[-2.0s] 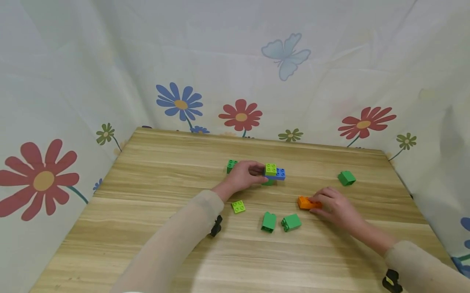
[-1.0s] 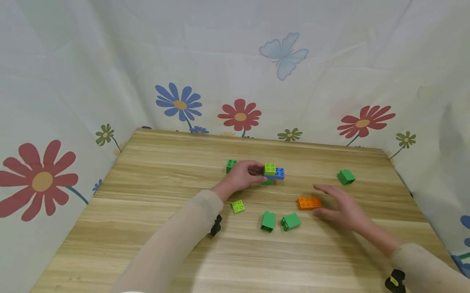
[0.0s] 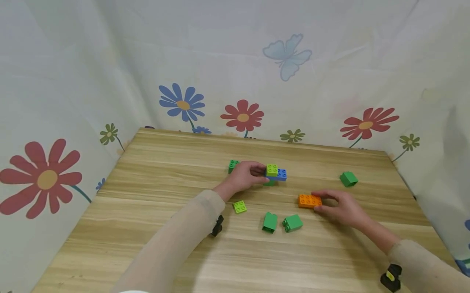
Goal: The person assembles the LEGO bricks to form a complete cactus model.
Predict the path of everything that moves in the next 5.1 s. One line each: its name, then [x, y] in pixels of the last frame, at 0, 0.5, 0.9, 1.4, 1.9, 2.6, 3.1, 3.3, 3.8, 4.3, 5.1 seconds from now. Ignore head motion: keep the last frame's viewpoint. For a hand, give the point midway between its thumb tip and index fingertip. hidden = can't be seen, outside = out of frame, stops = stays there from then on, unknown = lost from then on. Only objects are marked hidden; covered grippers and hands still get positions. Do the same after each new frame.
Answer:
orange long LEGO brick: [310, 201] [298, 181] [283, 168] [273, 164] [269, 165] stops
right hand: [307, 199] [296, 180] [282, 167] [272, 164] [268, 165] stops

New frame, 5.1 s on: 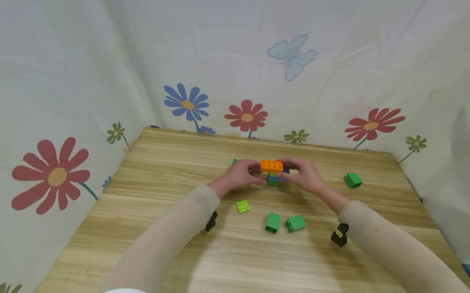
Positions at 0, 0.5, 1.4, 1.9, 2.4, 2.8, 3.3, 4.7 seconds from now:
green square LEGO brick: [235, 162] [235, 162] [235, 162] [235, 162] [235, 166] [235, 167] [237, 164] [262, 157]
left hand: [261, 173] [251, 171] [232, 161] [231, 162] [232, 165] [231, 166] [233, 164] [257, 158]

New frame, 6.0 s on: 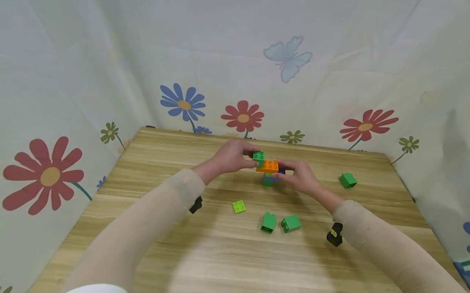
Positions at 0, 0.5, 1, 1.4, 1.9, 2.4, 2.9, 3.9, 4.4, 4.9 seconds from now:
green square LEGO brick: [258, 158] [259, 158] [258, 157] [257, 156] [257, 154] [258, 154] [258, 153] [260, 150] stops
left hand: [255, 159] [255, 158] [248, 157] [240, 164] [245, 176] [251, 178] [259, 178] [263, 173] stops
right hand: [268, 169] [267, 168] [268, 168] [266, 169] [266, 171] [265, 172] [273, 170] [280, 176] [280, 180] [276, 183]

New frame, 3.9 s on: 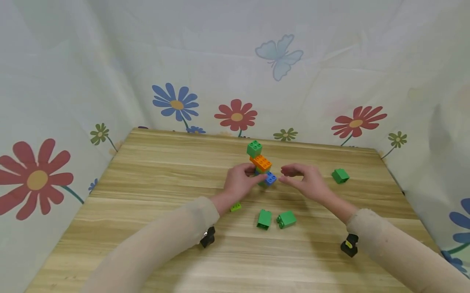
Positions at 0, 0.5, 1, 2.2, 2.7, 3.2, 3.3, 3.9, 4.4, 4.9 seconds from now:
lime square LEGO plate: [236, 207] [236, 207] [236, 207] [236, 207] [236, 207] [234, 205] [234, 205] [237, 207] [243, 213] [245, 214]
right hand: [275, 174] [274, 177] [271, 180] [259, 200] [245, 214] [238, 222] [238, 221] [240, 223] [247, 229] [253, 220]

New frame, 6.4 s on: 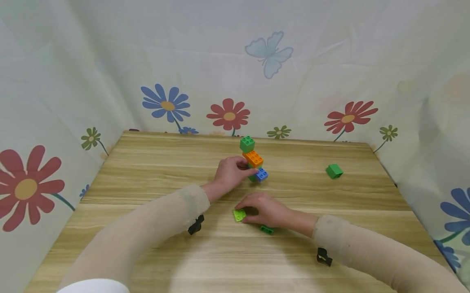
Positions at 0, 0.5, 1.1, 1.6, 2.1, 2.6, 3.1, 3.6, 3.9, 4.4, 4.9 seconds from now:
lime square LEGO plate: [239, 214] [252, 208] [266, 186] [268, 173] stops
right hand: [235, 214] [245, 208] [261, 187] [262, 174] [260, 173] stops

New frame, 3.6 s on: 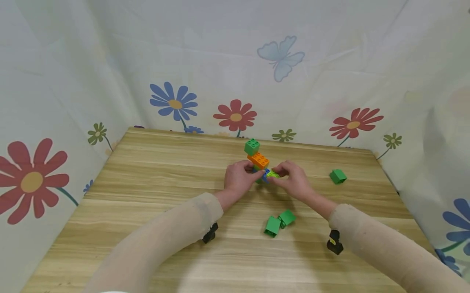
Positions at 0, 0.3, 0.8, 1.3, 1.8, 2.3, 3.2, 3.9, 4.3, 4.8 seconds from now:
green square LEGO brick: [272, 226] [272, 226] [272, 226] [272, 226] [272, 226] [272, 226] [272, 226] [272, 226] [272, 224] [270, 216]
right hand: [265, 176] [265, 175] [265, 173] [264, 174] [265, 173] [273, 180] [261, 227] [261, 227] [261, 225] [260, 217]

